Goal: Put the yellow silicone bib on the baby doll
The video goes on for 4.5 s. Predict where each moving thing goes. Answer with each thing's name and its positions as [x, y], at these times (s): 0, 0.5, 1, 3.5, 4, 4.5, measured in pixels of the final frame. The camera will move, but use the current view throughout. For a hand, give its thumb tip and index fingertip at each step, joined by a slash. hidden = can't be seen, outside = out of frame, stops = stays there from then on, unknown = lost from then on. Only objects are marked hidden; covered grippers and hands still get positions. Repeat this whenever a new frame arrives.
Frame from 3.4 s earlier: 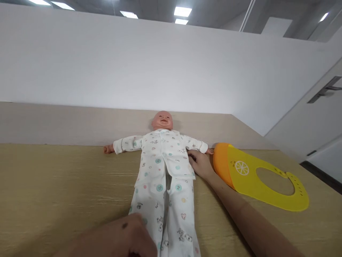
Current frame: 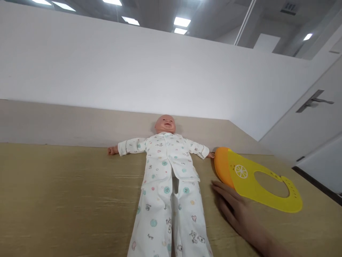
yellow silicone bib with orange pocket: [248, 178] [248, 178] [248, 178] [279, 180] hidden hidden
right hand: [219, 202]/[211, 186] [287, 235]/[280, 213] [283, 227]/[277, 211] outside unknown

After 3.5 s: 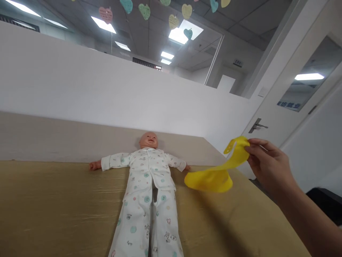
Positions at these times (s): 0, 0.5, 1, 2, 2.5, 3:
yellow silicone bib with orange pocket: [215, 176] [208, 197] [229, 199] [193, 196] [170, 184] [158, 157]
left hand: [166, 129]/[172, 133] [150, 178]/[154, 183] [176, 189]/[182, 193] [165, 176]/[168, 170] [158, 159]/[161, 157] [150, 135]/[148, 138]
right hand: [245, 146]/[250, 142] [255, 130]/[258, 119] [247, 122]/[243, 111] [225, 142]/[227, 137] [215, 131]/[217, 123] [178, 122]/[179, 124]

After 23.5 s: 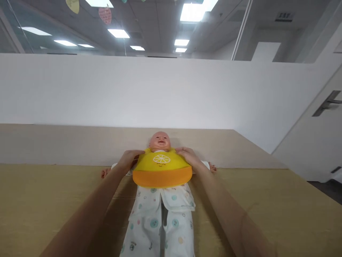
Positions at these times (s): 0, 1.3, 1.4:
left hand: [145, 153]/[146, 155] [142, 182]/[145, 172] [141, 181]/[144, 171]
right hand: [176, 154]/[174, 152] [180, 180]/[175, 170] [181, 180]/[177, 169]

